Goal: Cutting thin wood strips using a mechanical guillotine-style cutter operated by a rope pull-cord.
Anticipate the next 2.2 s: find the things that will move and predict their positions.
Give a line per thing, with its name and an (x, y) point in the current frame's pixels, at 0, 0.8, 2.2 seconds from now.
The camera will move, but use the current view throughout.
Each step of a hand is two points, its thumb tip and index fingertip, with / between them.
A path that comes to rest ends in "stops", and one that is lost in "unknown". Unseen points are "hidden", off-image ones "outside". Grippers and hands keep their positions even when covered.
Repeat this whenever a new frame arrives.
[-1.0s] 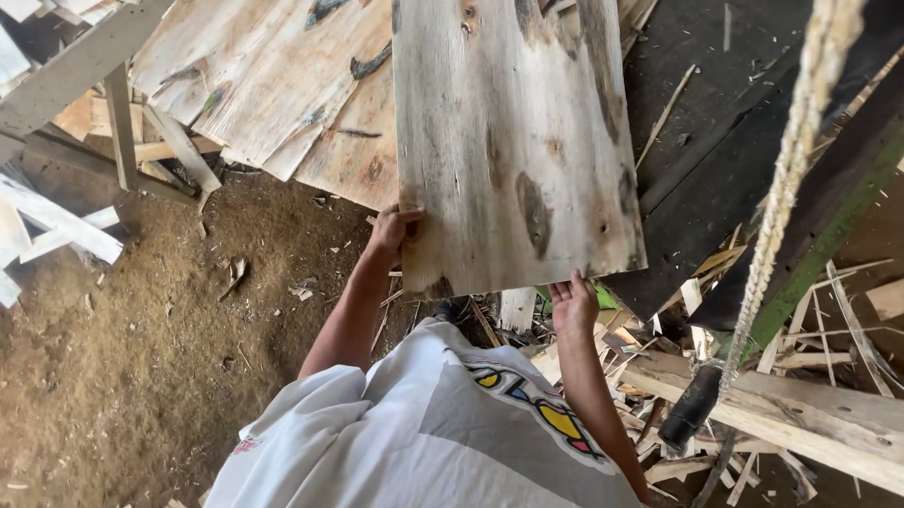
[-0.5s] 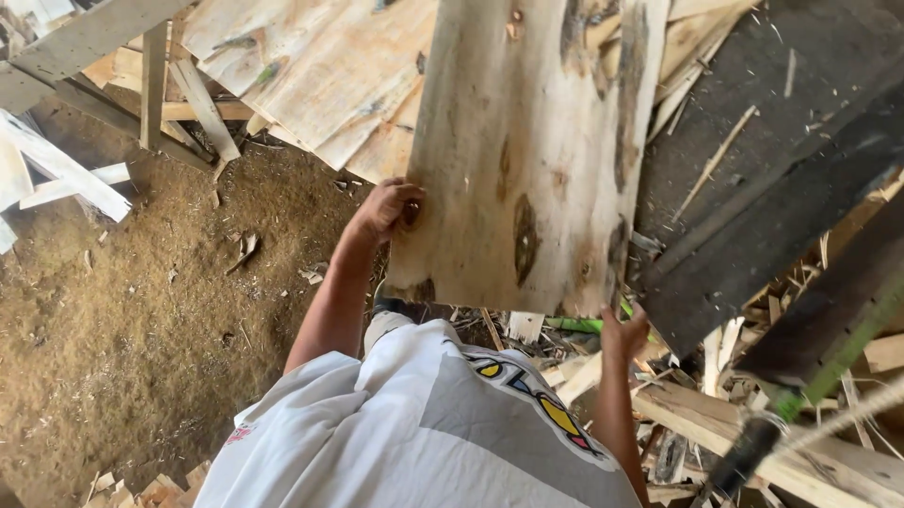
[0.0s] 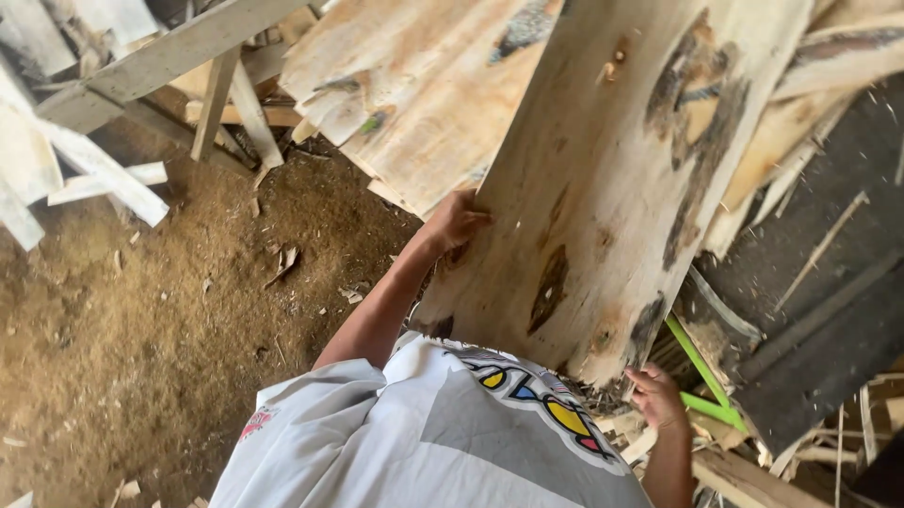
large knotty wood veneer sheet: (621, 169) (590, 168) (592, 187)
left hand: (494, 217)/(497, 209) (471, 218)/(471, 195) (473, 252)/(474, 222)
right hand: (629, 365)/(633, 365) (600, 351)/(602, 350) (598, 363)/(607, 352)

